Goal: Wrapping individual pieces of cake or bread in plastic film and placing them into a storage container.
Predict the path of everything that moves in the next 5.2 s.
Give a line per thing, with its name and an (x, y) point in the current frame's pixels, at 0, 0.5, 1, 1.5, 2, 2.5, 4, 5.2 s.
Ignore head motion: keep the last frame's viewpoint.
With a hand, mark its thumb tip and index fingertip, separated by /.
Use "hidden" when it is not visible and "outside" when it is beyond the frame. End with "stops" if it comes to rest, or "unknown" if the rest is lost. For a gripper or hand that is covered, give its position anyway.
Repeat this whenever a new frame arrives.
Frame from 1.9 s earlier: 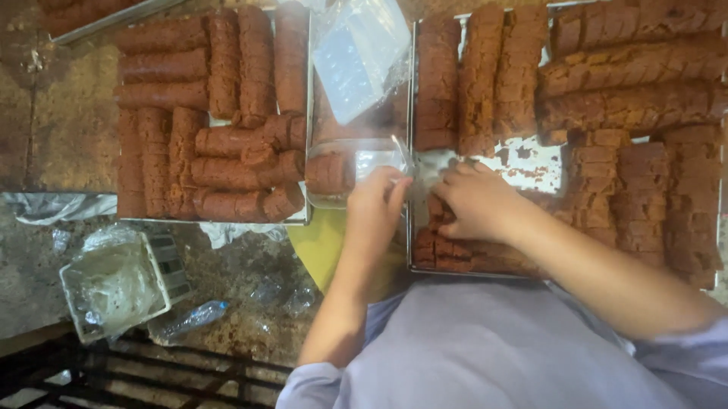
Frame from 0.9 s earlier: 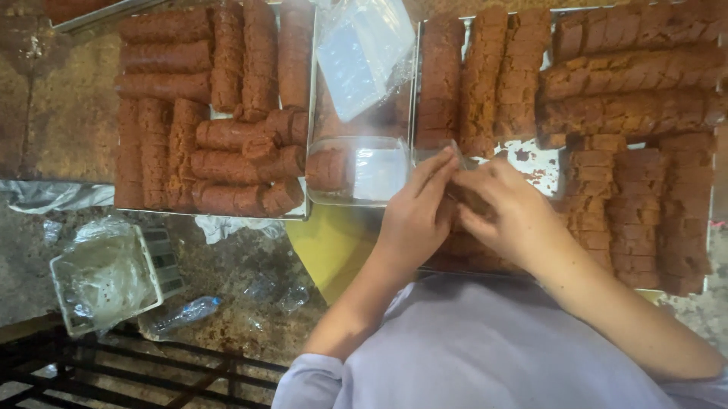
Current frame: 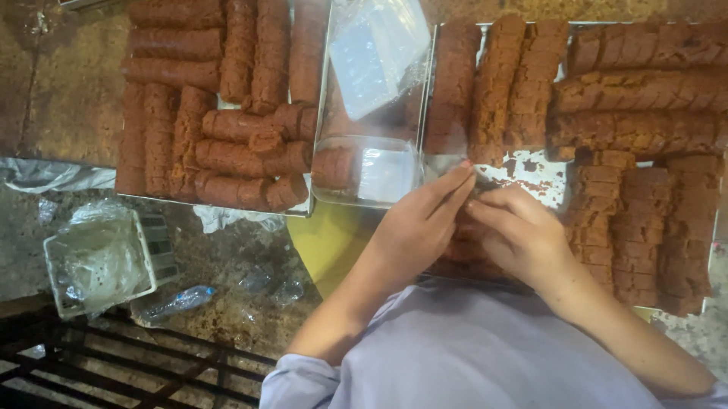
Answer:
brown cake slice: (451, 219) (451, 219) (455, 175) (463, 205) (491, 205) hidden hidden hidden
clear plastic wrapper: hidden (385, 170) (389, 168) (458, 177) (480, 193) hidden hidden hidden
brown cake slice: (465, 220) (465, 220) (465, 220) (465, 220) (465, 220) (448, 214) (473, 186) hidden
clear plastic wrapper: hidden hidden hidden hidden hidden (385, 166) (488, 190) hidden
left hand: (448, 192)/(468, 166) (407, 188)/(401, 177) (410, 196)/(414, 182) (450, 201)/(464, 175) (419, 197)/(434, 179) (394, 186)/(401, 175) (512, 239)/(532, 217) (403, 187)/(402, 179)
right hand: (481, 220)/(468, 211) (541, 146)/(573, 87) (461, 208)/(461, 152) (467, 215)/(465, 200) (518, 178)/(485, 185) (442, 215)/(448, 202) (515, 185)/(509, 159) (487, 179)/(500, 138)

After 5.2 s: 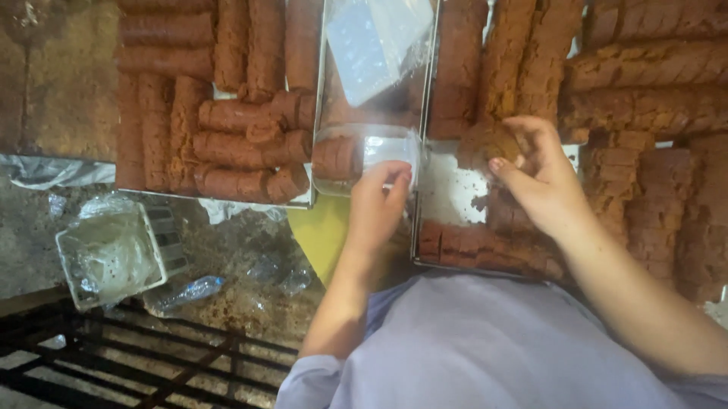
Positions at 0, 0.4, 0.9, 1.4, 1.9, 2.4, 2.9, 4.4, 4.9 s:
brown cake slice: (487, 148) (472, 181) (497, 186) hidden hidden hidden hidden hidden hidden
clear plastic wrapper: (391, 156) (459, 154) (498, 182) hidden hidden hidden hidden hidden hidden
brown cake slice: hidden hidden hidden (483, 203) (460, 181) (504, 202) hidden hidden hidden
clear plastic wrapper: hidden hidden hidden (389, 158) (463, 166) (493, 182) hidden hidden hidden
brown cake slice: hidden hidden hidden hidden hidden hidden hidden (511, 168) (511, 188)
clear plastic wrapper: hidden hidden hidden hidden hidden hidden hidden (392, 158) (437, 168)
left hand: (408, 175)/(407, 167) (452, 191)/(470, 151) (505, 236)/(522, 224) (406, 176)/(406, 174) (441, 189)/(451, 153) (486, 210)/(500, 197) (408, 175)/(408, 170) (402, 186)/(414, 177) (444, 209)/(455, 202)
right hand: (497, 167)/(512, 122) (478, 215)/(481, 198) (508, 181)/(502, 155) (485, 206)/(489, 193) (472, 208)/(464, 194) (509, 194)/(487, 177) (497, 214)/(498, 196) (500, 187)/(517, 197) (498, 183)/(518, 190)

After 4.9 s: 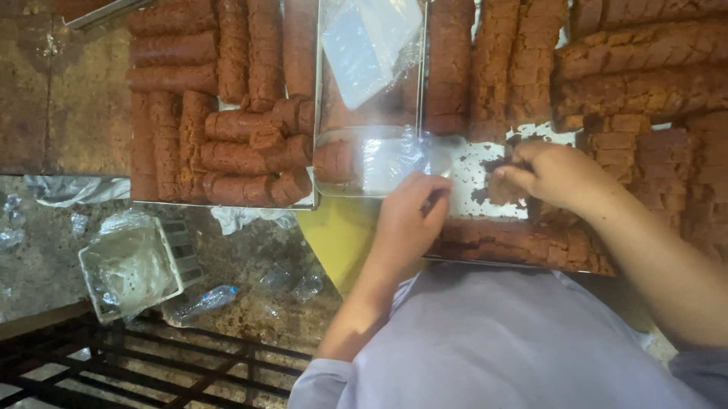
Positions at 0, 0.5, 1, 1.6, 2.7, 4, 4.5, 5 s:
brown cake slice: (510, 176) (488, 199) (538, 141) hidden hidden hidden hidden hidden
clear plastic wrapper: (432, 159) (467, 169) (538, 141) hidden hidden hidden hidden hidden
brown cake slice: hidden hidden (515, 194) (471, 188) hidden hidden hidden hidden
clear plastic wrapper: hidden hidden (387, 152) (449, 167) hidden hidden hidden hidden
brown cake slice: hidden hidden (557, 206) hidden (542, 175) hidden hidden hidden
brown cake slice: (431, 235) (431, 235) (431, 235) (431, 235) (431, 235) (431, 235) (469, 145) (470, 177)
clear plastic wrapper: hidden hidden hidden hidden hidden (389, 149) (386, 158) (463, 157)
left hand: (441, 198)/(452, 191) (465, 199)/(478, 162) (407, 163)/(409, 150) (445, 203)/(462, 160) (391, 174)/(403, 168) (413, 171)/(409, 170) (401, 165)/(399, 152) (456, 191)/(471, 146)
right hand: (496, 172)/(518, 178) (490, 218)/(479, 183) (584, 160)/(627, 77) (480, 217)/(504, 178) (549, 189)/(555, 176) (439, 227)/(456, 192) (489, 154)/(480, 116) (478, 198)/(480, 176)

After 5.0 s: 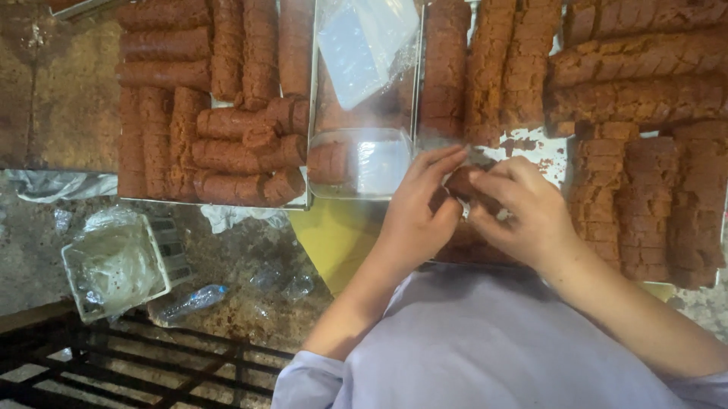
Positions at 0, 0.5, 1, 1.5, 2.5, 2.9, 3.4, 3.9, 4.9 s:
brown cake slice: (464, 182) (476, 193) (472, 154) hidden hidden hidden hidden hidden hidden
brown cake slice: (446, 238) (446, 238) (446, 238) (446, 238) (499, 163) (482, 189) hidden hidden hidden
clear plastic wrapper: hidden hidden hidden (389, 148) (439, 161) (459, 161) hidden hidden hidden
brown cake slice: hidden hidden hidden hidden (459, 241) (459, 241) (459, 241) (447, 167) (561, 190)
clear plastic wrapper: hidden hidden hidden hidden hidden hidden (379, 158) (388, 162) (507, 205)
left hand: (450, 195)/(466, 151) (468, 199)/(471, 159) (459, 200)/(478, 176) (404, 173)/(406, 177) (441, 190)/(459, 162) (456, 193)/(467, 161) (399, 178)/(401, 173) (399, 186)/(412, 159) (488, 210)/(501, 194)
right hand: (472, 203)/(474, 181) (465, 205)/(467, 179) (492, 171)/(516, 150) (462, 220)/(440, 207) (506, 182)/(548, 144) (474, 213)/(469, 159) (534, 190)/(493, 143) (453, 187)/(468, 146) (494, 173)/(509, 127)

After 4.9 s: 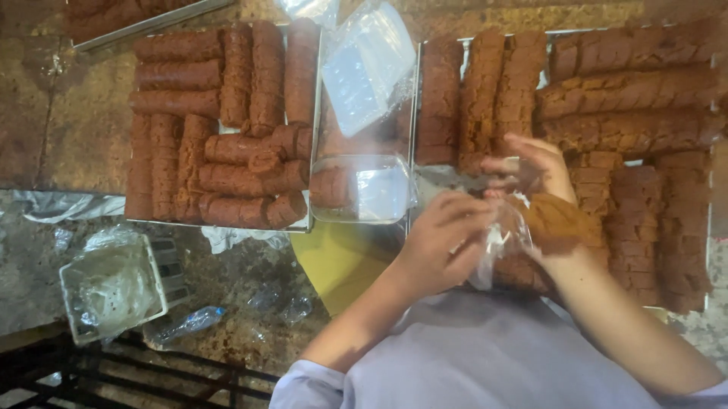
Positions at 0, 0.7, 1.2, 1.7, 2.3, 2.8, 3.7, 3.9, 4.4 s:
brown cake slice: (552, 218) (547, 181) (547, 179) (551, 181) (506, 221) (496, 200) hidden hidden hidden
clear plastic wrapper: (503, 231) (484, 200) (485, 164) (475, 175) (491, 171) (497, 196) hidden hidden hidden
brown cake slice: hidden (478, 263) (478, 263) (478, 263) hidden hidden (473, 186) (461, 204) (459, 213)
clear plastic wrapper: hidden hidden hidden hidden hidden hidden (401, 185) (453, 182) (463, 210)
left hand: (485, 235)/(497, 220) (470, 220)/(447, 196) (456, 218)/(461, 205) (461, 184)/(453, 172) (491, 217)/(503, 184) (527, 249)/(546, 232) (412, 211)/(432, 189) (445, 213)/(459, 180) (510, 247)/(528, 235)
right hand: (491, 200)/(503, 158) (553, 203)/(552, 167) (551, 197)/(559, 164) (551, 205)/(563, 166) (509, 240)/(501, 217) (502, 200)/(505, 169) (472, 209)/(501, 162) (461, 229)/(458, 208) (487, 210)/(482, 197)

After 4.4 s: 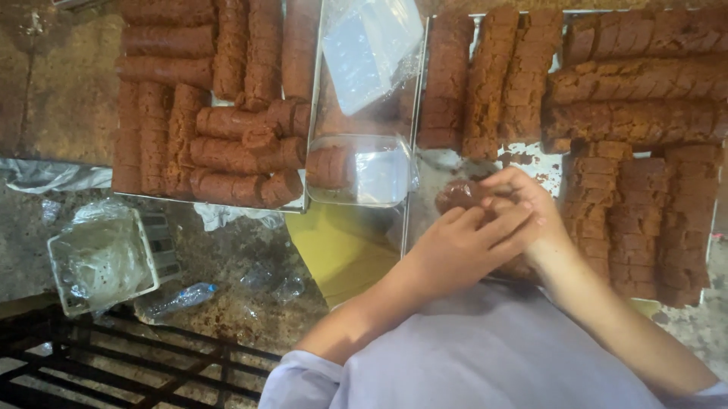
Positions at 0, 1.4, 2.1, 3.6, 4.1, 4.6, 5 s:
brown cake slice: hidden (445, 249) (457, 195) (556, 216) (547, 247) hidden hidden
clear plastic wrapper: hidden (380, 170) (434, 175) (542, 186) (547, 241) hidden hidden
brown cake slice: hidden hidden hidden hidden (502, 259) (487, 245) (481, 192)
clear plastic wrapper: hidden hidden hidden hidden hidden (383, 172) (430, 173)
left hand: (513, 236)/(534, 224) (400, 187)/(390, 181) (431, 207)/(450, 175) (560, 276)/(581, 260) (463, 209)/(463, 202) (391, 179)/(395, 173) (446, 208)/(464, 170)
right hand: (490, 196)/(486, 183) (454, 263)/(457, 231) (465, 217)/(484, 207) (549, 248)/(568, 264) (559, 233)/(523, 196) (476, 247)/(477, 240) (480, 213)/(527, 183)

